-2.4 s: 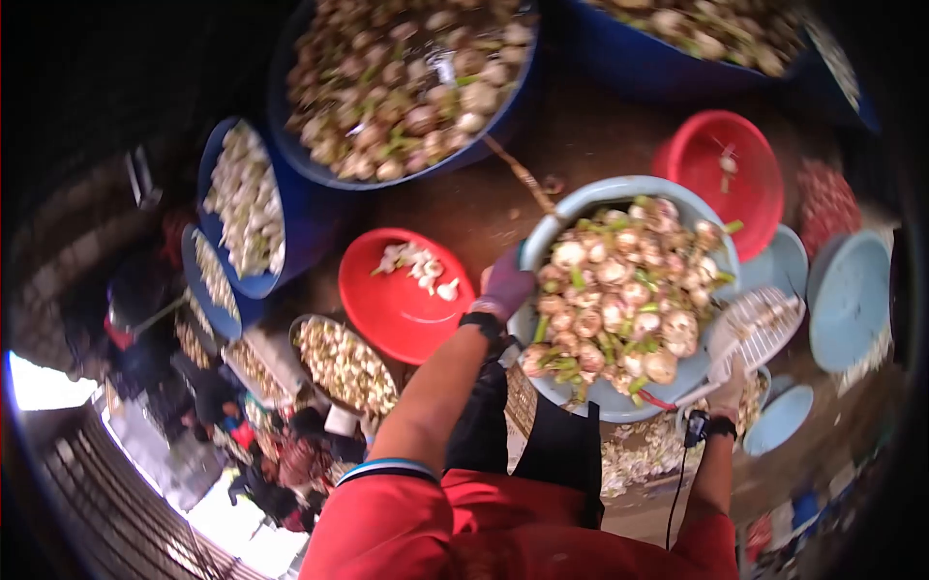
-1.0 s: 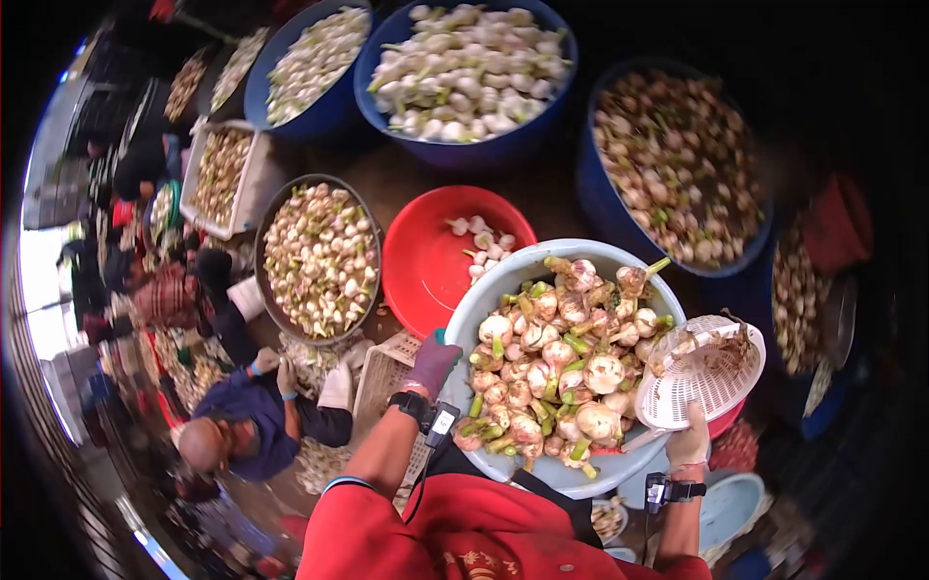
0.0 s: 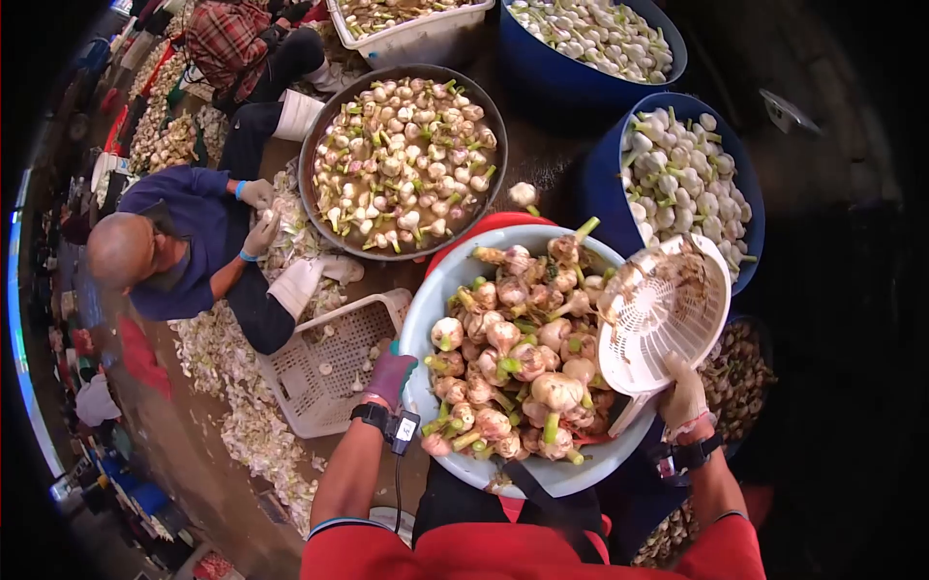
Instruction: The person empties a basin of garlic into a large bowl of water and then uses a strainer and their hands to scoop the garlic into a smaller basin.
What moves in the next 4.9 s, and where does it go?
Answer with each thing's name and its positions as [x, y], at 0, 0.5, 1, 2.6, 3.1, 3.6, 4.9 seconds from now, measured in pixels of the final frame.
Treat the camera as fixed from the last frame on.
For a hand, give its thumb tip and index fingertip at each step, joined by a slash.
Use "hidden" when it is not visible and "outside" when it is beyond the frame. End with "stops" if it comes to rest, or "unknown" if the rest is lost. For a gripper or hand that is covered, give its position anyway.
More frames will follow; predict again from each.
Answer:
large light blue plastic basin: [525, 362] [443, 281] [403, 233] [344, 166] [368, 163] [399, 178] [594, 468]
white plastic strainer with handle: [663, 315] [558, 220] [466, 73] outside outside outside [771, 484]
heap of unpeeled garlic bulbs: [520, 351] [471, 310] [450, 246] [430, 179] [423, 193] [404, 163] [404, 163]
left hand: [412, 356]/[413, 346] [363, 287]/[367, 279] [337, 260]/[339, 261] [334, 252]/[339, 239] [351, 250]/[361, 240] [364, 256]/[373, 250] [456, 434]/[449, 387]
right hand: [669, 355]/[658, 341] [560, 263]/[552, 258] [474, 118]/[468, 127] [369, 15]/[373, 24] [406, 6]/[413, 18] [470, 25]/[471, 34] [727, 528]/[727, 499]

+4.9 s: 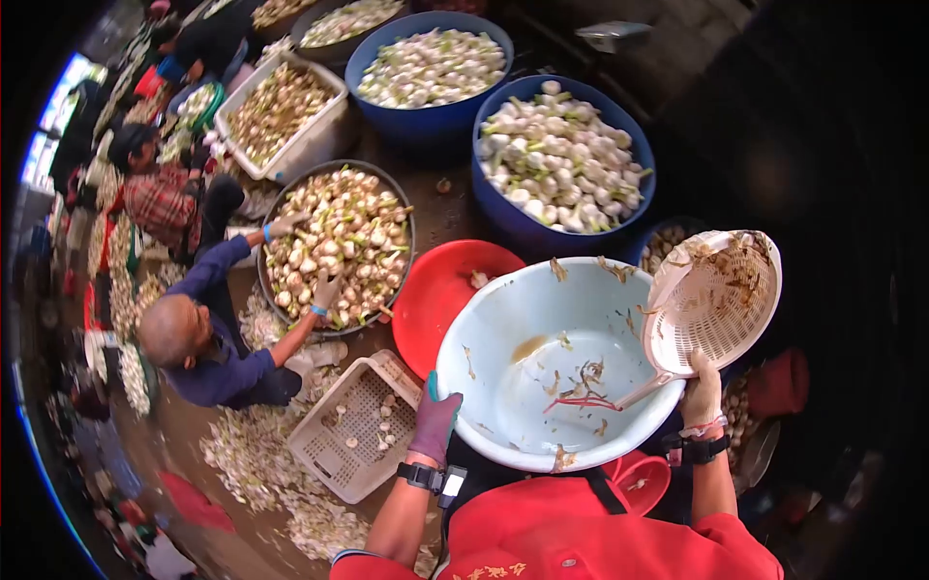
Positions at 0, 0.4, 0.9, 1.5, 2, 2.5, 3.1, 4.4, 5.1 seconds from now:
large light blue plastic basin: [559, 365] [626, 392] [616, 401] [582, 420] [549, 428] [556, 424] [590, 422] [595, 436] [595, 436]
white plastic strainer with handle: [713, 302] [787, 412] [732, 449] [651, 479] [604, 483] [611, 480] [640, 448] [687, 304] [663, 298]
left hand: [460, 396]/[441, 371] [581, 408]/[563, 369] [661, 371]/[651, 342] [631, 391]/[635, 366] [583, 420]/[584, 403] [602, 420]/[597, 402] [644, 419]/[640, 402] [701, 246]/[704, 235] [684, 268]/[687, 260]
right hand: [698, 352]/[688, 335] [757, 443]/[748, 431] [712, 463]/[709, 453] [644, 484]/[640, 481] [595, 489]/[588, 485] [602, 490]/[595, 488] [638, 469]/[631, 467] [688, 293]/[677, 306] [656, 295]/[656, 295]

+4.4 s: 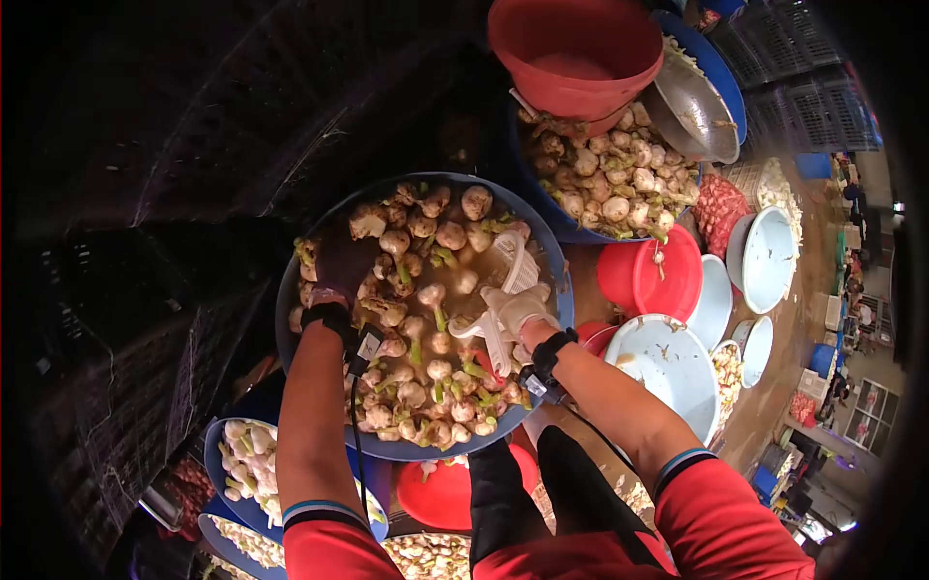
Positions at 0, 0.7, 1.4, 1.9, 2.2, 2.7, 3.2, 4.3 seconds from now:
large light blue plastic basin: [660, 380] [660, 380] [660, 380] [660, 380] [660, 380] [660, 380] [636, 400] [642, 404]
white plastic strainer with handle: [511, 275] [488, 280] [443, 292] [468, 310] [517, 338] [667, 406] [682, 428] [686, 380]
scoop of wet garlic bulbs: hidden hidden hidden [431, 333] [465, 344] [636, 395] [641, 374] [641, 374]
left hand: [373, 240]/[344, 212] [428, 265]/[409, 234] [366, 328]/[346, 310] [433, 356]/[389, 316] [472, 384]/[425, 327] [654, 428]/[658, 380] [599, 416]/[591, 401] [557, 406]/[536, 381]
right hand: [488, 289]/[511, 299] [483, 318]/[481, 303] [450, 320]/[469, 270] [488, 345]/[505, 307] [531, 384]/[561, 321] [670, 442]/[698, 409] [681, 453]/[701, 429] [697, 425]/[718, 387]

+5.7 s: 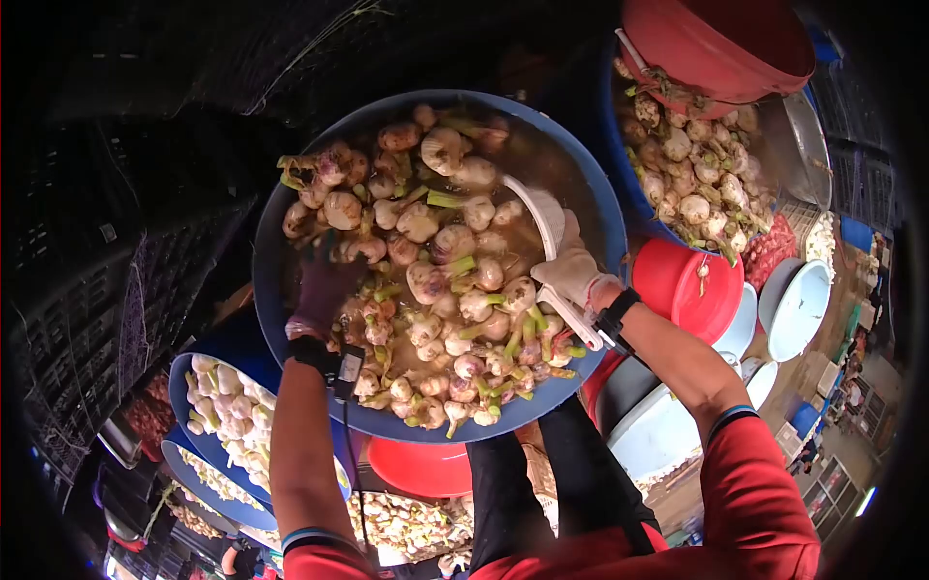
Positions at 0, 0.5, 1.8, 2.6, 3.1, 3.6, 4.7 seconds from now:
white plastic strainer with handle: [537, 229] [506, 239] [611, 422] [728, 458] [728, 465] [556, 337] [511, 286]
scoop of wet garlic bulbs: hidden [451, 264] [534, 367] [654, 421] stops
left hand: [359, 266]/[331, 230] [418, 302]/[370, 248] [572, 510]/[586, 415] [564, 455]/[533, 416] [440, 413]/[427, 390] [455, 393]/[438, 368] [373, 347]/[355, 328]
right hand: [538, 271]/[574, 210] [511, 280]/[523, 284] [612, 476]/[670, 398] [710, 482]/[744, 468] [711, 511]/[765, 471] [569, 388]/[599, 313] [517, 320]/[538, 261]

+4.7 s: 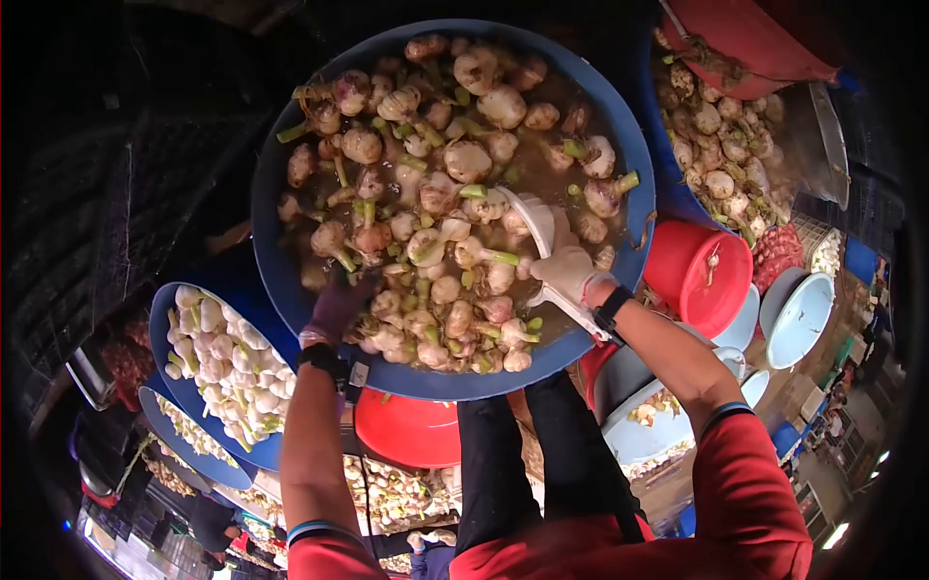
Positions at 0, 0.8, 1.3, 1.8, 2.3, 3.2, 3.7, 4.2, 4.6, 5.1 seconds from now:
white plastic strainer with handle: [531, 232] [522, 249] [521, 253] [560, 301] [722, 455] [756, 414] [602, 199] [551, 207] [545, 217] [520, 245]
scoop of wet garlic bulbs: hidden [472, 276] [468, 261] [470, 280] [680, 412] [660, 403] stops
scoop of wet garlic bulbs: hidden hidden hidden hidden hidden hidden hidden hidden [503, 285] [468, 295]
left hand: [373, 284]/[356, 264] [430, 306]/[422, 281] [482, 308]/[456, 263] [521, 403]/[454, 312] [700, 502]/[719, 447] [463, 398]/[426, 365] [375, 336]/[370, 327] [386, 307]/[396, 310] [425, 311]/[425, 292] [377, 285]/[385, 289]
right hand: [534, 267]/[560, 210] [536, 279]/[552, 271] [532, 300]/[543, 284] [566, 376]/[618, 298] [699, 493]/[738, 466] [732, 460]/[786, 438] [629, 258]/[638, 179] [579, 244]/[571, 176] [573, 252]/[578, 180] [518, 278]/[524, 273]

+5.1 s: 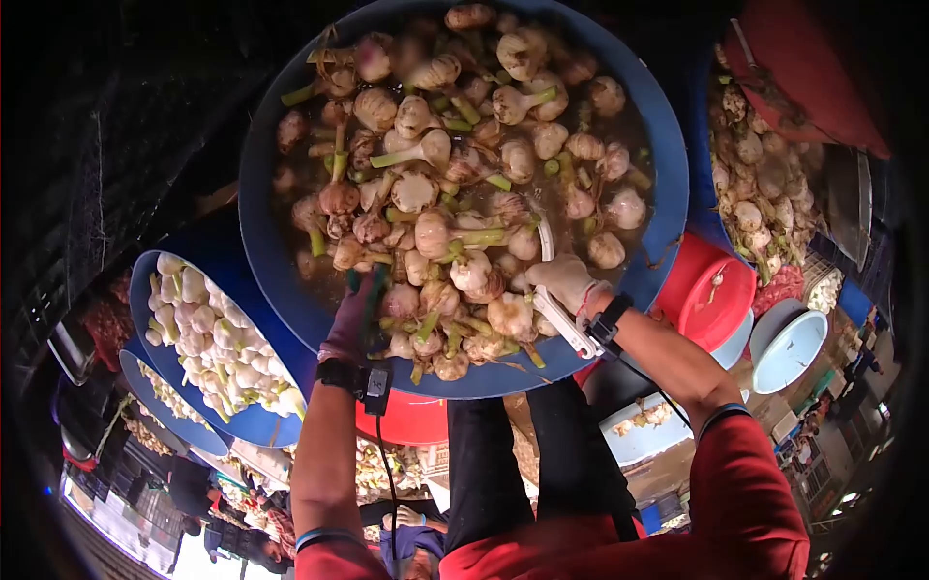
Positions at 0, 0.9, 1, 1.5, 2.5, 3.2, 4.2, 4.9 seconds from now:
white plastic strainer with handle: [534, 244] [548, 244] [546, 255] [670, 408] [727, 480] [652, 275] [578, 215] [553, 230]
scoop of wet garlic bulbs: [467, 283] [488, 260] [485, 258] [544, 328] [648, 419] stops
scoop of wet garlic bulbs: hidden hidden hidden hidden hidden hidden [477, 276] [500, 266]
left hand: [375, 271]/[382, 274] [466, 324]/[440, 266] [464, 344]/[429, 273] [593, 542]/[582, 434] [591, 454]/[579, 423] [340, 311]/[331, 294] [410, 288]/[404, 255] [440, 263]/[453, 248]
right hand: [528, 280]/[534, 274] [570, 318]/[580, 324] [573, 327]/[584, 338] [645, 466]/[711, 395] [703, 491]/[733, 496] [637, 345]/[697, 272] [573, 258]/[613, 199] [566, 268]/[587, 220]

